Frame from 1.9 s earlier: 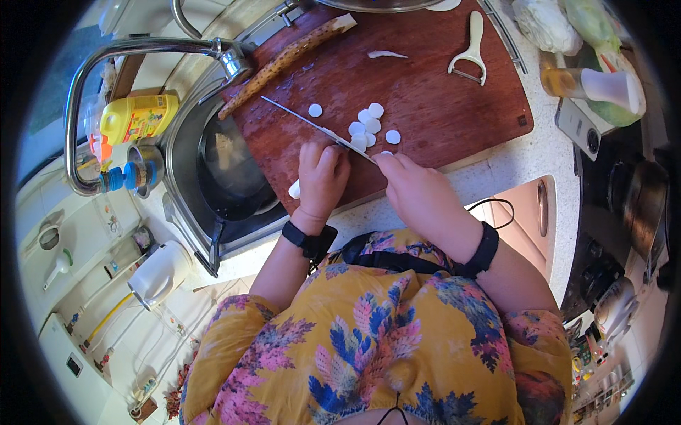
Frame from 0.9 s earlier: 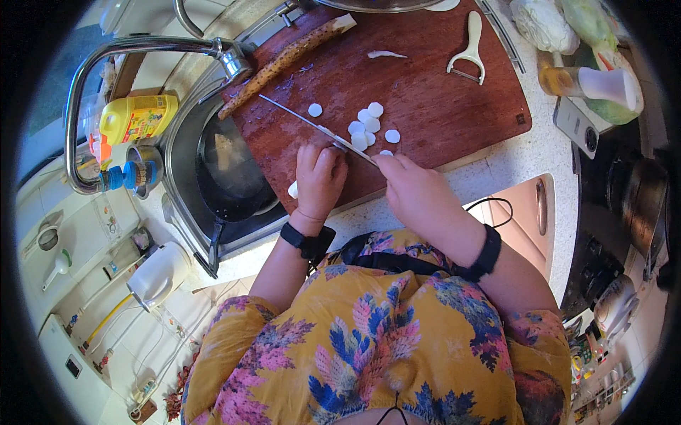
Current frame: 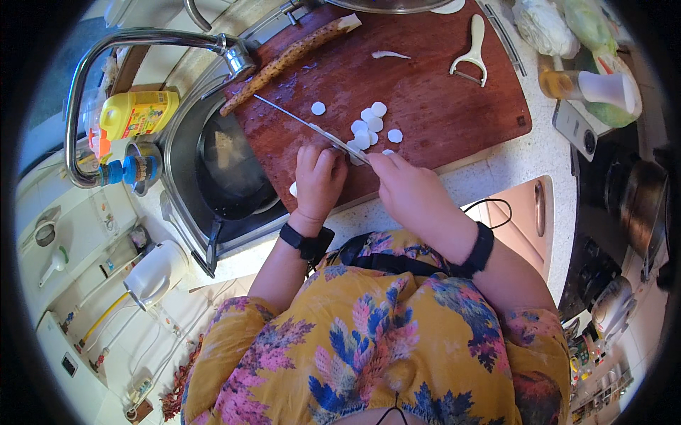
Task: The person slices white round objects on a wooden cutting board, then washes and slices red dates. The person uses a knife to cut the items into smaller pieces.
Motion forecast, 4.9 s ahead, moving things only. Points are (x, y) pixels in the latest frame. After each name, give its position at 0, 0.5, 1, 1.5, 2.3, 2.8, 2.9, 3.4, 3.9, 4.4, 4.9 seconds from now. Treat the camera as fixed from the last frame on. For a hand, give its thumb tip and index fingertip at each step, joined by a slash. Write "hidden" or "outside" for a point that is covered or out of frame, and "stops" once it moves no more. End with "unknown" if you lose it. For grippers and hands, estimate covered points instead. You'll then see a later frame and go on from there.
large kitchen knife: (322, 133) (324, 133) (323, 137) (329, 132) (338, 123) (330, 115) (332, 118) (329, 123) (331, 119) (330, 122) (323, 122)
peeled white yam piece: (300, 184) (299, 184) (297, 186) (326, 163) (348, 141) (349, 139) (349, 138) (348, 141) stops
left hand: (340, 160)/(337, 156) (339, 159)/(335, 157) (338, 162)/(335, 158) (331, 174)/(325, 157) (347, 150)/(346, 138) (346, 150)/(344, 140) stops
right hand: (385, 178)/(376, 162) (388, 180)/(382, 167) (386, 186)/(380, 170) (386, 176)/(379, 158) (407, 178)/(397, 158) (394, 168)/(387, 149) (394, 170)/(387, 150) (401, 176)/(389, 154) (395, 171)/(386, 149) (394, 172)/(384, 151) (390, 172)/(380, 153)

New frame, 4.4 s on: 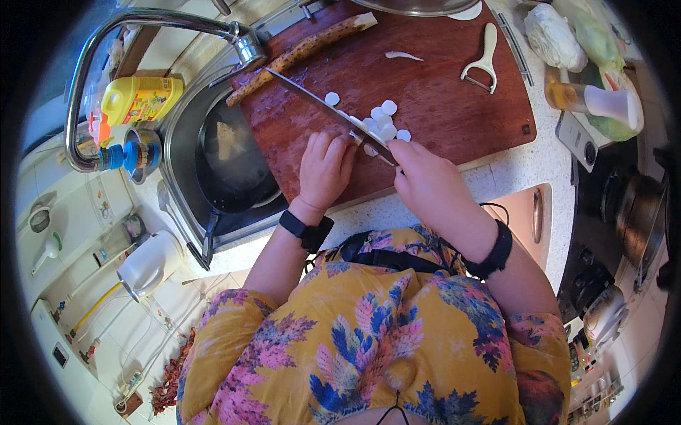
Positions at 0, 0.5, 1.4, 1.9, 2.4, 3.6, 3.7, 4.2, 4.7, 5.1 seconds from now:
large kitchen knife: (339, 118) (332, 118) (326, 118) (326, 118) (326, 121) (324, 124) (323, 125) (327, 123) (340, 118) (334, 120)
peeled white yam piece: (354, 138) (353, 140) (350, 142) (349, 142) (346, 143) (342, 145) (341, 146) (340, 149) (356, 139) (357, 140)
left hand: (352, 147)/(349, 139) (351, 148)/(348, 140) (348, 151)/(346, 144) (347, 152)/(344, 147) (347, 154)/(345, 150) (342, 157)/(340, 154) (342, 157)/(340, 154) (343, 156)/(340, 152) (356, 149)/(354, 145) (355, 150)/(352, 146)
right hand: (401, 172)/(392, 150) (397, 172)/(388, 152) (391, 170)/(383, 150) (385, 164)/(377, 146) (391, 173)/(383, 155) (384, 173)/(377, 155) (387, 175)/(380, 157) (386, 172)/(383, 157) (407, 175)/(398, 154) (405, 175)/(395, 154)

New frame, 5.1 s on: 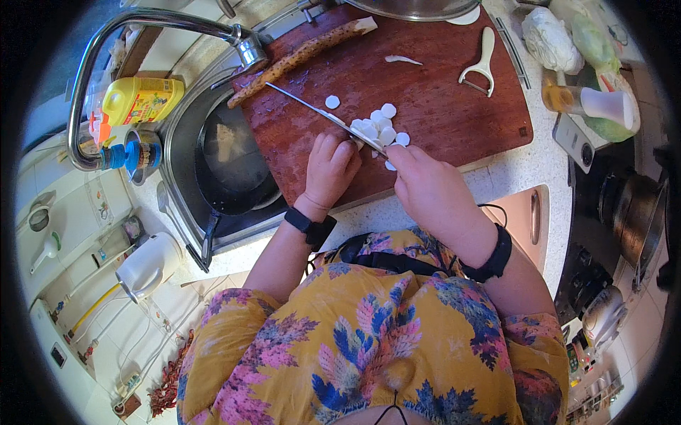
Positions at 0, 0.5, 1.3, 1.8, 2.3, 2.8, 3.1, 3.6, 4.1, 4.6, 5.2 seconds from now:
right hand: (404, 177)/(395, 156) (392, 170)/(385, 151) (397, 176)/(391, 157) (395, 174)/(388, 155) (391, 171)/(384, 155) (393, 172)/(386, 151) (390, 173)/(383, 153) (394, 177)/(388, 158) (394, 181)/(388, 164) (388, 178)/(386, 163) (388, 179)/(375, 151)

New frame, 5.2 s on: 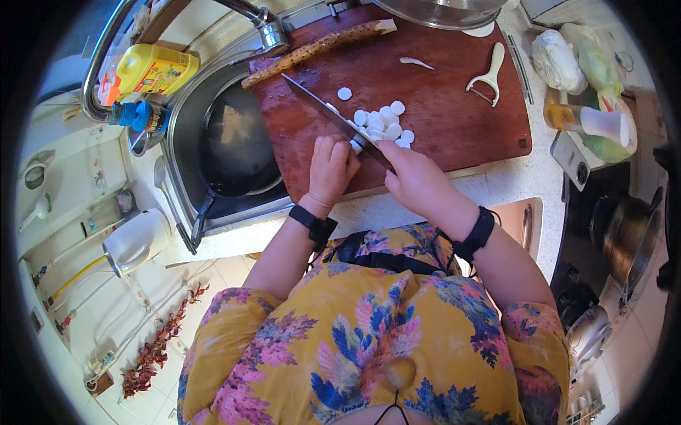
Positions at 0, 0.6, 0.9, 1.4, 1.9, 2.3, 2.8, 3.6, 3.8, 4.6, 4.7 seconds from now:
peeled white yam piece: (355, 147) (357, 147) (357, 147) hidden hidden hidden (342, 160) (357, 149) stops
left hand: (352, 152)/(350, 147) (355, 156)/(352, 147) (354, 154)/(351, 146) (353, 156)/(350, 148) (353, 155)/(350, 147) (354, 154)/(350, 147) (344, 173)/(338, 161) (350, 164)/(351, 153) stops
right hand: (391, 173)/(381, 145) (398, 183)/(386, 156) (395, 181)/(385, 152) (397, 185)/(387, 159) (391, 182)/(385, 160) (388, 181)/(383, 158) (389, 175)/(386, 155) (398, 176)/(389, 152) (399, 178)/(389, 151) (391, 177)/(384, 154) (388, 174)/(382, 151)

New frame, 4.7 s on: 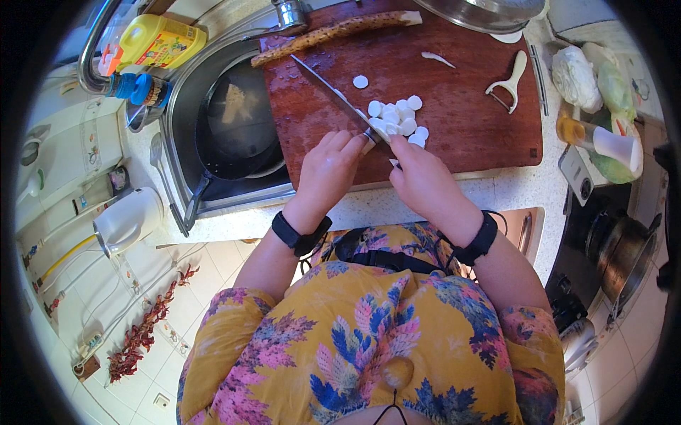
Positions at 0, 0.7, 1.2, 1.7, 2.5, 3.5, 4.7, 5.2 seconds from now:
large kitchen knife: (349, 108) (350, 110) (348, 110) (345, 110) (343, 112) (334, 114) (332, 120) (336, 125)
left hand: (356, 154)/(363, 141) (353, 156)/(362, 142) (356, 156)/(361, 144) (354, 156)/(361, 143) (352, 157)/(359, 145) (350, 158)/(356, 148) stops
right hand: (398, 170)/(394, 146) (409, 178)/(401, 151) (399, 170)/(393, 146) (400, 173)/(396, 150) (395, 166)/(389, 145) (387, 167)/(384, 147) (387, 170)/(380, 150) (397, 176)/(389, 155)

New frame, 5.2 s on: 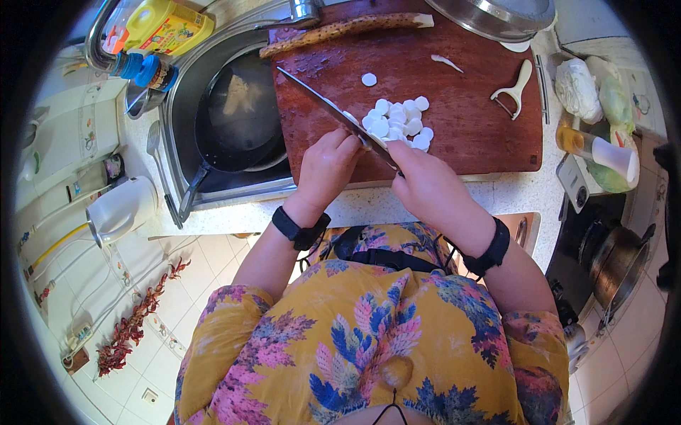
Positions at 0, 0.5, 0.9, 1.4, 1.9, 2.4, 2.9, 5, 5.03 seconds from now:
large kitchen knife: (344, 120) (338, 118) (340, 116) (333, 113) (344, 124) (333, 117) (330, 117) (338, 127) (336, 127)
right hand: (402, 174)/(395, 153) (394, 170)/(388, 151) (398, 172)/(393, 153) (384, 166)/(380, 148) (405, 184)/(397, 159) (384, 168)/(379, 149) (382, 168)/(376, 148) (398, 185)/(388, 158) (397, 184)/(388, 158)

